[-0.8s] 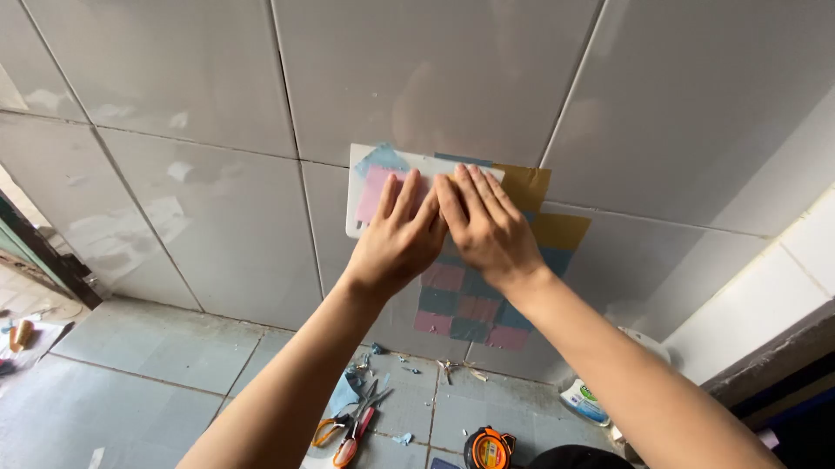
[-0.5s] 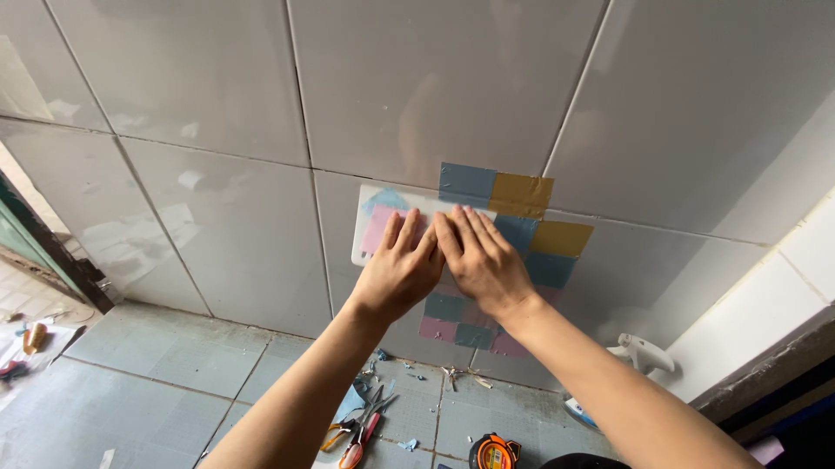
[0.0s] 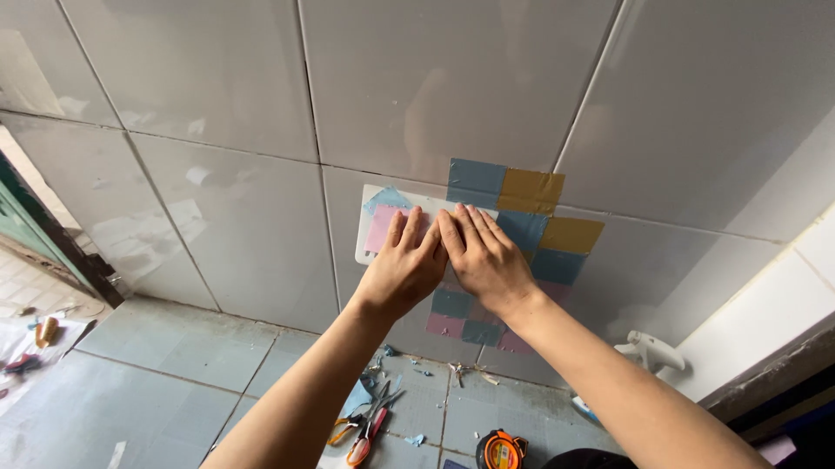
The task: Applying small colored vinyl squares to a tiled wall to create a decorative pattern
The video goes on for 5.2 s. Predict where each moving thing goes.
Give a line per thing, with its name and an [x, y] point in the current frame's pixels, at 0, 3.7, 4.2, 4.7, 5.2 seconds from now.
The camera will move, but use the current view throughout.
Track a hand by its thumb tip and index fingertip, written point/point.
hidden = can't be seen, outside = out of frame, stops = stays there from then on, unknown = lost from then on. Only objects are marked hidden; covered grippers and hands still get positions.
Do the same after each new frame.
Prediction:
white plastic slotted scraper: [425, 224] [434, 411] stops
pink vinyl square: [385, 229] [424, 417] [438, 346] [447, 317] [417, 335]
blue vinyl square: [388, 199] [436, 396] [477, 325] [472, 324] [443, 340]
right hand: [449, 234]/[440, 210] [438, 425]/[444, 396] [460, 361]/[467, 342] [473, 342]/[488, 351] [468, 364]/[458, 369]

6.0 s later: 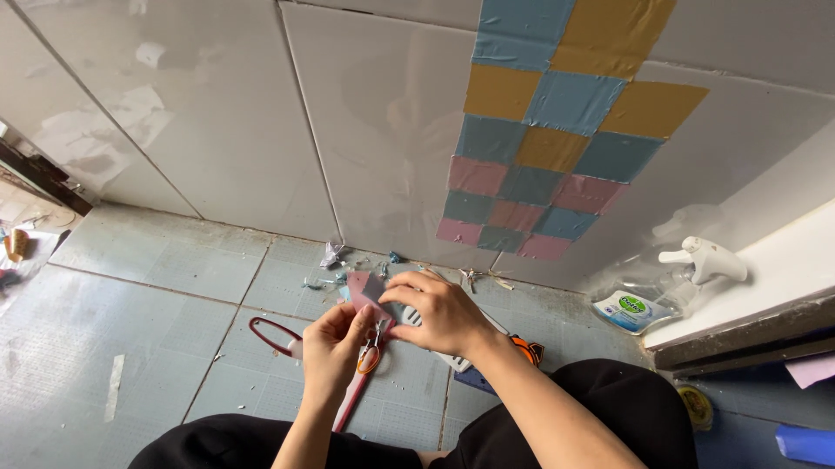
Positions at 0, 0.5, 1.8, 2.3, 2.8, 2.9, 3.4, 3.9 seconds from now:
pink vinyl square: [367, 306] [359, 298] [367, 287] [368, 296] [354, 294] [351, 294] [356, 299] [370, 292]
right hand: [391, 329]/[384, 302] [399, 310]/[389, 300] [419, 285]/[408, 287] [384, 311]/[395, 309] [383, 310]/[388, 312] [380, 317]/[388, 308] [385, 315]/[392, 307] [378, 317]/[390, 298]

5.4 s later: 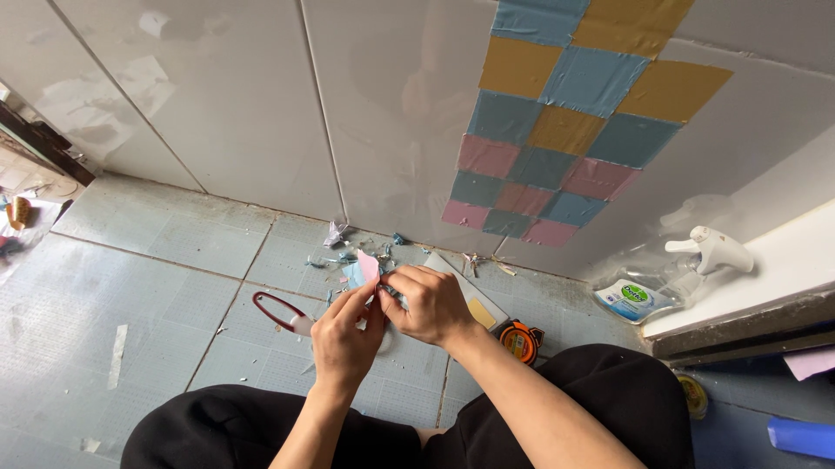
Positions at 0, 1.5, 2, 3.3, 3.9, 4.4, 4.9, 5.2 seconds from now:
pink vinyl square: [369, 268] [376, 282] [383, 279] [373, 275] [378, 276] [374, 275] [381, 275] [383, 279]
left hand: [374, 300]/[377, 280] [380, 311]/[390, 292] [378, 299]/[383, 286] stops
right hand: [384, 288]/[391, 289] [398, 292]/[407, 301] [414, 272]/[402, 277] [392, 285]/[391, 291] [395, 287]/[393, 291] [382, 287]/[386, 286] [390, 283]/[391, 288] [394, 277]/[398, 283]

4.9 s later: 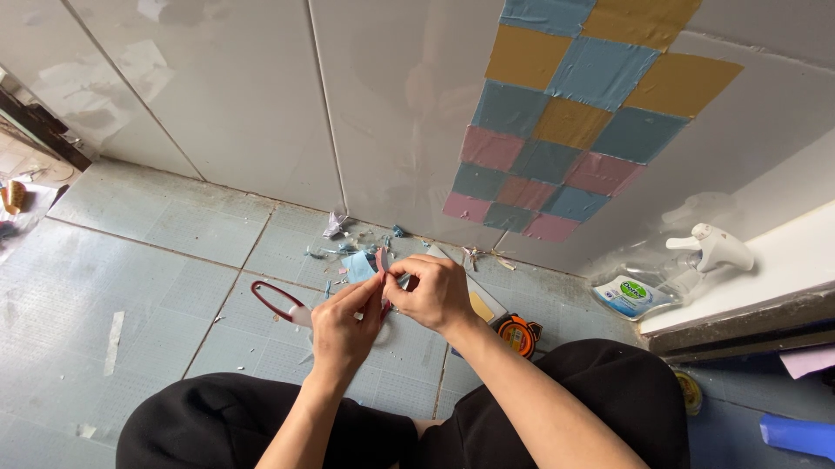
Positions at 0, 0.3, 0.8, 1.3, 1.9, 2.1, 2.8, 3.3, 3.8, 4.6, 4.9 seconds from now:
pink vinyl square: [381, 266] [383, 269] [391, 288] [408, 297] [404, 263] [407, 262] [399, 295] [385, 258] [377, 256] [394, 273] [394, 266]
blue vinyl square: [386, 264] [389, 266] [412, 308] [441, 312] [420, 281] [424, 284] [381, 283] [378, 273] [371, 273] [380, 275] [382, 278]
left hand: [377, 288]/[384, 274] [375, 287]/[381, 273] [385, 310]/[394, 299] [365, 319]/[366, 289] [413, 308]/[422, 309] [410, 306]/[416, 302] [378, 297]/[391, 290] [382, 297]/[385, 278] [379, 296]/[377, 270] [383, 289]/[381, 269] [381, 288]/[379, 271]
right hand: [390, 274]/[390, 278] [394, 268]/[397, 274] [412, 269]/[399, 245] [420, 262]/[420, 268] [424, 234]/[436, 265] [423, 234]/[423, 256] [391, 302]/[390, 287] [398, 288]/[395, 286] [396, 281]/[392, 284] [404, 265]/[410, 259] [405, 258]/[408, 254]

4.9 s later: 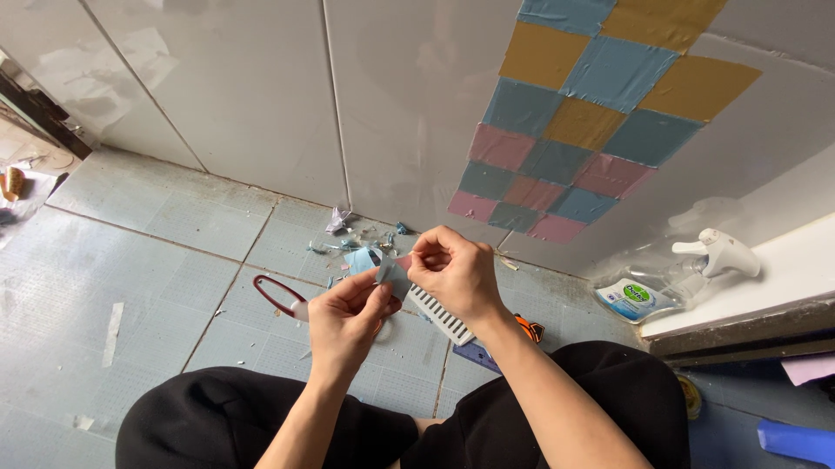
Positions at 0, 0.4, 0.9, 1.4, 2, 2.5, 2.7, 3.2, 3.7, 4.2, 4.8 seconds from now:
pink vinyl square: [403, 264] [395, 264] [427, 252] [447, 257] [536, 204] [624, 181] [621, 180] [544, 210] [430, 261] [424, 263] [422, 252]
blue vinyl square: [391, 276] [379, 267] [409, 272] [416, 277] [391, 283] [444, 292] [448, 308] stops
left hand: [388, 286]/[387, 270] [380, 284]/[377, 269] [397, 284]/[396, 268] [398, 291]/[396, 272] [363, 306]/[363, 287] [417, 313]/[437, 299] [420, 330]/[441, 319] [454, 320]/[450, 300] [414, 266]/[422, 263] [430, 273]/[425, 260] [406, 257]/[412, 266]
right hand: [414, 257]/[417, 252] [393, 270]/[397, 255] [427, 239]/[432, 248] [449, 233]/[452, 240] [552, 200]/[552, 195] [659, 192]/[652, 196] [652, 201]/[650, 195] [577, 228]/[562, 215] [441, 264]/[445, 228] [441, 274]/[436, 249] [447, 262]/[449, 211]

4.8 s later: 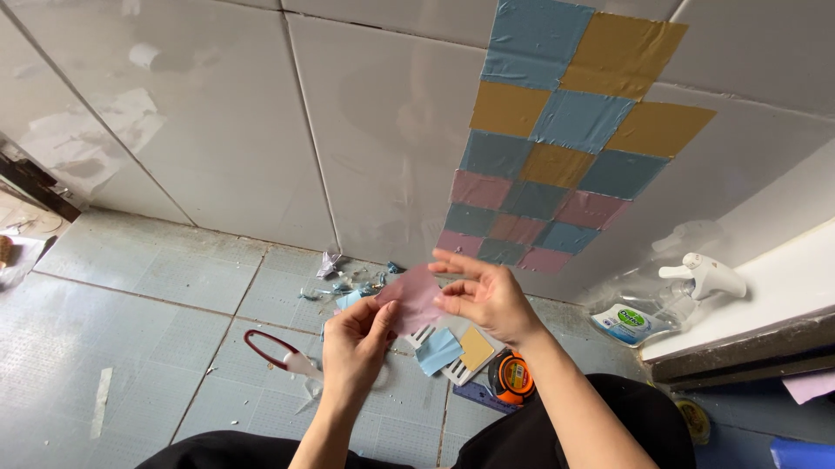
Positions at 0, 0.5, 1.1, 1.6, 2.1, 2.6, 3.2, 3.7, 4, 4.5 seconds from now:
pink vinyl square: [410, 298] [421, 317] [404, 298] [427, 275] [451, 268] [449, 263] [435, 269] stops
orange-handled scissors: [377, 358] [377, 358] [377, 358] [377, 358] [368, 348] [407, 353] [413, 338] [413, 333] stops
left hand: [395, 304]/[401, 313] [404, 309]/[399, 316] [389, 299]/[391, 314] [377, 298]/[379, 296] [353, 373]/[351, 348] [410, 373]/[400, 364] [419, 363]/[408, 357] [427, 361]/[411, 328] [429, 359]/[412, 328] [425, 353]/[418, 330]
right hand: [436, 308]/[434, 255] [419, 333]/[417, 271] [426, 311]/[424, 279] [446, 265]/[445, 274] [442, 270]/[464, 260] [435, 284]/[463, 262] [418, 294]/[449, 269] stops

